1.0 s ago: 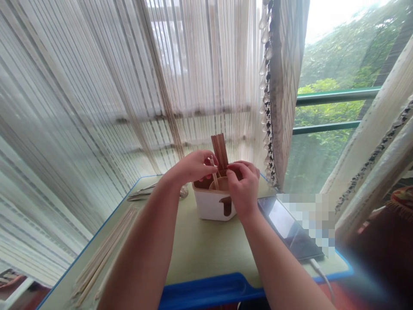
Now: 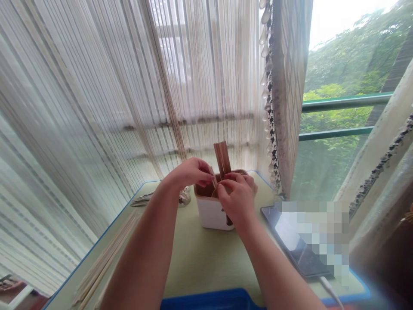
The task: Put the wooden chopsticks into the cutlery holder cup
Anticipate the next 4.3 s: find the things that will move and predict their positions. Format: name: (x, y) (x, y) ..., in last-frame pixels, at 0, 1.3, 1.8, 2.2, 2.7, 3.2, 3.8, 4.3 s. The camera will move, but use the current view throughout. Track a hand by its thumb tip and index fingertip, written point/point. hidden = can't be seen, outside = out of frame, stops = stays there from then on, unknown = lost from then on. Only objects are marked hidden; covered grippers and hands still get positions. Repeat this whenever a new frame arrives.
wrapped pair of light wooden chopsticks: hidden hidden (134, 243) (139, 249) (143, 239) (168, 227) (192, 170) (205, 160)
left hand: (217, 180)/(215, 178) (140, 228)/(142, 221) (137, 247)/(141, 241) (138, 245)/(145, 241) (147, 235)/(152, 228) (164, 245)/(165, 235) (197, 184)/(197, 183) (210, 167)/(207, 168)
right hand: (222, 184)/(219, 185) (176, 234)/(163, 227) (171, 241)/(167, 228) (170, 239)/(168, 226) (169, 229)/(167, 221) (173, 222)/(170, 220) (238, 173)/(232, 167) (216, 189)/(213, 186)

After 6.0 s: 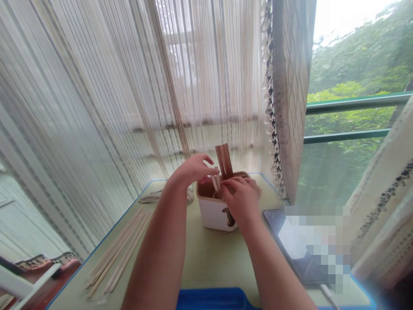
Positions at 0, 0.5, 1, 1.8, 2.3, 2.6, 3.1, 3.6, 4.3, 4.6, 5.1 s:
wrapped pair of light wooden chopsticks: (219, 183) (214, 185) (213, 185) stops
wrapped pair of light wooden chopsticks: (128, 254) (128, 254) (128, 254) (128, 254) (128, 254) (128, 254) (134, 249) (140, 249) (145, 249) (145, 252) (153, 233)
left hand: (221, 173)/(215, 167) (219, 172)/(216, 171) (217, 172)/(212, 175) (211, 172)/(207, 176) (196, 154)/(189, 154) (155, 225)/(159, 219) (140, 254)/(146, 245) (132, 255)/(141, 247) (141, 252)/(149, 246) (138, 254)/(147, 249) (145, 248)/(151, 240)
right hand: (225, 185)/(222, 185) (220, 187)/(219, 188) (218, 189)/(218, 188) (212, 192)/(214, 191) (215, 191)/(216, 184) (195, 226)/(191, 212) (181, 239)/(173, 228) (180, 242)/(173, 235) (180, 240)/(172, 237) (182, 238)/(175, 241) (175, 238)/(170, 236)

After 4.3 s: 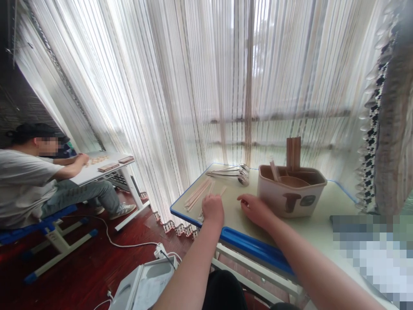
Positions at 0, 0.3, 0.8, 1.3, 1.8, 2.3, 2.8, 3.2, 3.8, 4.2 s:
wrapped pair of light wooden chopsticks: (216, 201) (215, 203) (223, 192) (240, 195) (243, 192) (336, 150) (293, 160) (291, 159) (274, 162) (273, 169)
left hand: (215, 200)/(218, 200) (214, 201)/(217, 202) (220, 198)/(222, 195) (233, 204)/(236, 197) (238, 202)/(241, 199) (280, 173)/(281, 170) (294, 129)/(291, 127) (300, 137)/(294, 136) (277, 145)/(274, 143) (277, 153)/(276, 153)
right hand: (243, 203)/(236, 199) (244, 203)/(238, 203) (242, 198)/(237, 197) (247, 187)/(244, 190) (243, 191)/(241, 190) (328, 158)/(323, 150) (296, 162)/(289, 159) (291, 167)/(287, 164) (279, 172)/(278, 169) (280, 172)/(277, 174)

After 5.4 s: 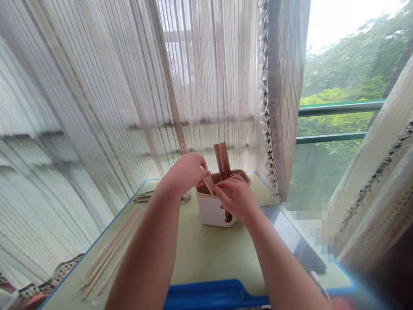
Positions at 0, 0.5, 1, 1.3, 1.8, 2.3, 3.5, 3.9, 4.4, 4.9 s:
wrapped pair of light wooden chopsticks: (115, 262) (115, 262) (115, 262) (115, 262) (130, 250) (139, 243) (164, 148) (187, 154) (196, 172) (197, 176)
left hand: (211, 173)/(207, 174) (211, 172)/(208, 169) (191, 158)/(178, 146) (143, 223)/(139, 212) (132, 243)/(139, 237) (135, 244)/(143, 238) (167, 162)/(169, 156) (191, 158)/(191, 158) (195, 172)/(197, 171) (193, 174)/(196, 173)
right hand: (217, 188)/(214, 189) (217, 189)/(213, 186) (219, 190)/(215, 181) (190, 225)/(179, 216) (179, 237)/(171, 232) (178, 239)/(172, 236) (153, 124)/(157, 130) (178, 126)/(172, 118) (191, 152)/(184, 154) (193, 162)/(184, 165)

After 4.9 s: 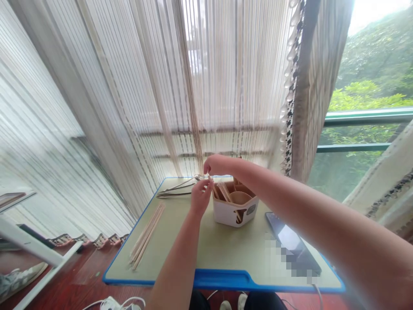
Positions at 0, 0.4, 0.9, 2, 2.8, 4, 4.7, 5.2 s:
wrapped pair of light wooden chopsticks: (149, 238) (149, 238) hidden (154, 230) (159, 231) (209, 171) (210, 180) (213, 186)
left hand: (212, 184)/(213, 182) (210, 184)/(210, 181) (159, 213)/(157, 207) (144, 248)/(143, 243) (143, 246)/(146, 244) (216, 184)/(212, 178) (215, 187)/(213, 188) (213, 185)/(212, 186)
right hand: (213, 174)/(205, 176) (213, 174)/(208, 175) (168, 187)/(162, 187) (162, 224)/(166, 222) (168, 220)/(170, 215) (210, 155)/(203, 157) (213, 169)/(205, 170) (213, 173)/(206, 176)

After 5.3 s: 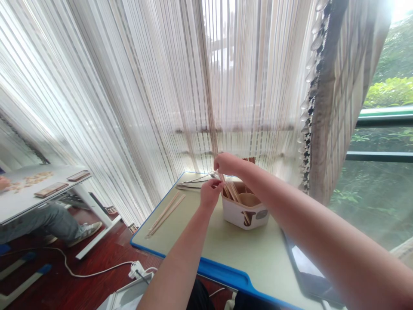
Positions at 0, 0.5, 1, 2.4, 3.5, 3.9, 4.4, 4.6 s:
wrapped pair of light wooden chopsticks: (168, 214) (168, 214) (168, 214) (167, 211) (177, 207) (180, 204) (177, 204) (169, 198)
left hand: (223, 183)/(223, 183) (224, 185)/(223, 187) (224, 182)/(222, 182) (170, 215)/(168, 212) (174, 213)/(176, 213) (175, 212)/(177, 214) (173, 211)/(175, 211) (167, 212)/(170, 210)
right hand: (223, 170)/(216, 172) (221, 171)/(214, 168) (220, 170)/(219, 171) (178, 202)/(182, 202) (188, 195)/(190, 195) (191, 192)/(192, 191) (187, 190)/(187, 190) (176, 184)/(176, 185)

